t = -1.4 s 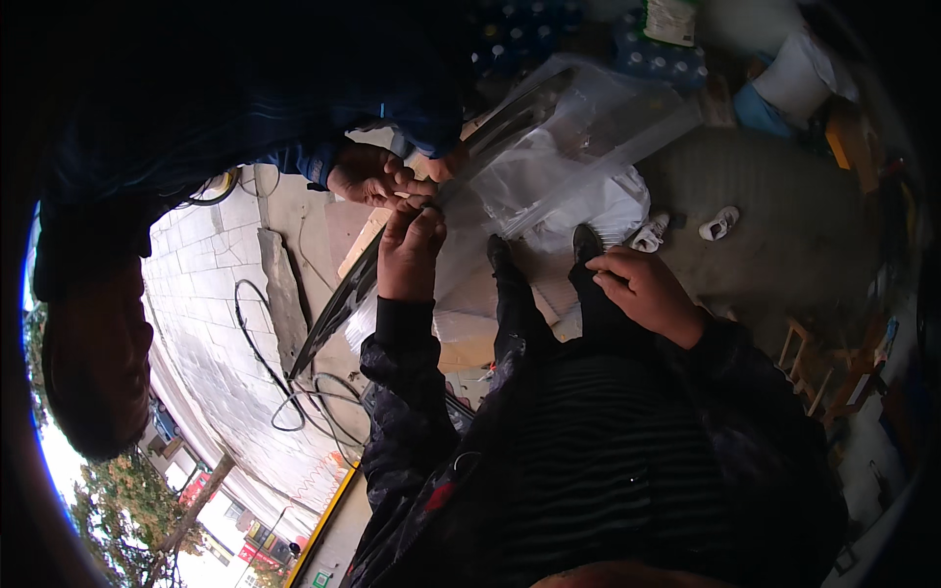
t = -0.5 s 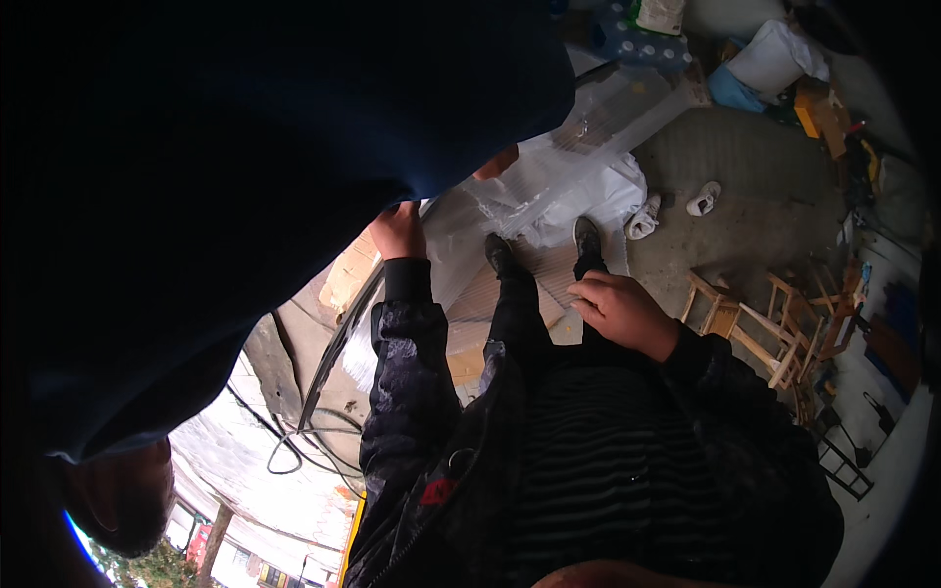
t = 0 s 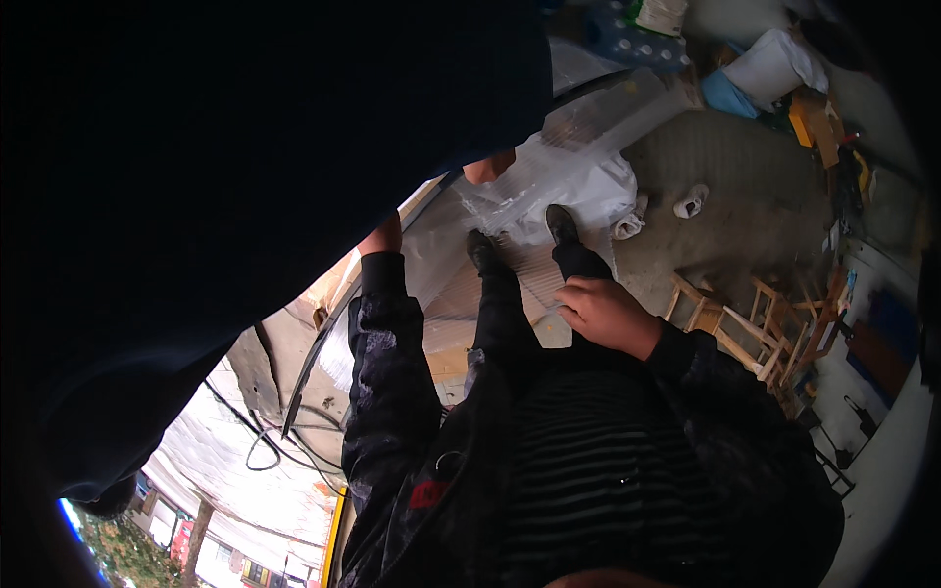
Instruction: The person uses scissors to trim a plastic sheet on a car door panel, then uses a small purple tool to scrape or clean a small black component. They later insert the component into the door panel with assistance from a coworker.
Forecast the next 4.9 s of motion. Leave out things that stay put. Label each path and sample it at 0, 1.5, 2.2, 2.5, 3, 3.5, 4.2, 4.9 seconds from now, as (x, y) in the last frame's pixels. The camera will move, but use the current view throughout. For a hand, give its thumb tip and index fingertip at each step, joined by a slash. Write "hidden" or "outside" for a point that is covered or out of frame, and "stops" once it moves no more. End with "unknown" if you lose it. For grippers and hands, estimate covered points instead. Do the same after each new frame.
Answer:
large grey curved car panel: (426, 198) (414, 184) (426, 175) (424, 176) stops
left hand: (395, 185)/(377, 180) (422, 206)/(400, 198) (412, 201)/(393, 201) (413, 201)/(390, 202) (404, 204)/(371, 207) stops
right hand: (562, 311)/(567, 304) (473, 240)/(474, 237) (479, 228)/(475, 225) (477, 232)/(476, 229) (481, 231)/(481, 228) (476, 230)/(476, 226) (444, 175)/(452, 179) (446, 165)/(456, 164)

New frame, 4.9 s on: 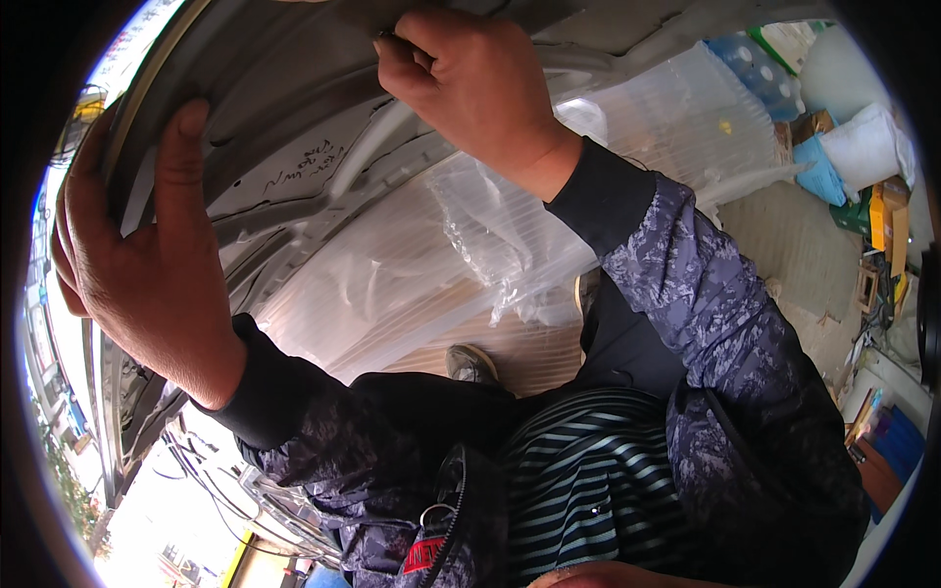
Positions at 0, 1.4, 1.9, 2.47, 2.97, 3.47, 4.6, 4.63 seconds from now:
large grey curved car panel: (346, 132) (345, 131) (341, 125) (324, 116) (301, 112) (312, 107) (315, 88) (314, 90)
small black plastic component: (385, 35) (392, 37) (397, 38) (413, 39) (411, 41) (412, 55) (406, 44) (408, 43)
left hand: (203, 117)/(110, 120) (201, 116)/(110, 124) (209, 114)/(118, 114) (230, 102)/(141, 103) (232, 105)/(144, 102) (237, 105)/(167, 98) (234, 117)/(166, 110) (232, 117)/(164, 110)
right hand: (384, 45)/(416, 46) (392, 49)/(423, 52) (391, 53)/(430, 62) (398, 53)/(441, 65) (397, 61)/(436, 78) (417, 41)/(404, 81) (397, 67)/(417, 105) (395, 66)/(416, 104)

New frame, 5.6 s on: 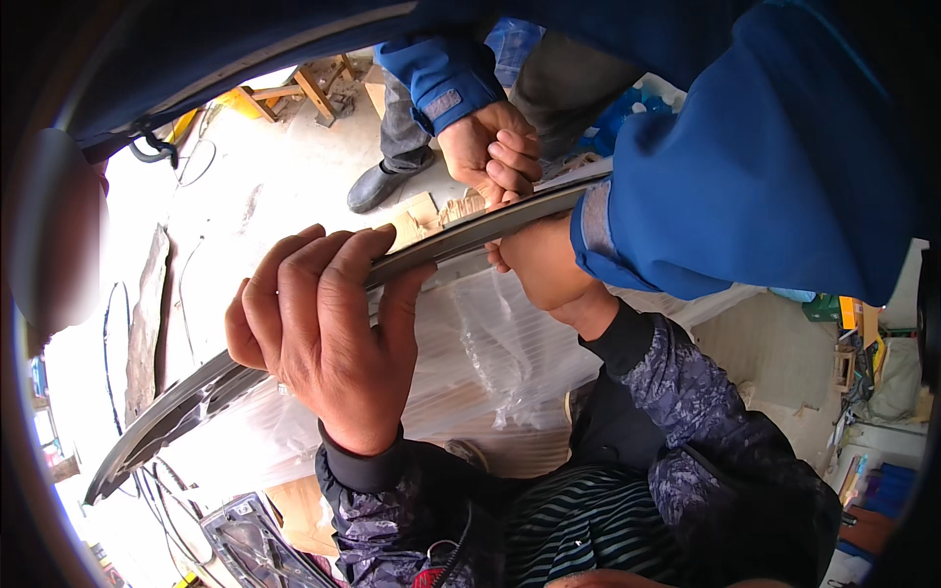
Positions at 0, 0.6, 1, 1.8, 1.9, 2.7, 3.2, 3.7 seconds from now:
large grey curved car panel: (426, 257) (406, 257) (407, 256) (401, 257) (399, 258) (411, 260) (413, 254) (419, 256)
left hand: (426, 261)/(377, 231) (419, 256)/(371, 221) (419, 248)/(370, 215) (420, 243)/(378, 210) (422, 243)/(377, 211) (434, 235)/(382, 202) (413, 232)/(370, 199) (411, 236)/(372, 201)
right hand: (509, 219)/(493, 167) (568, 179)/(510, 151) (572, 168)/(514, 137) (571, 196)/(527, 194) (571, 194)/(528, 191) (578, 191)/(535, 186) stops

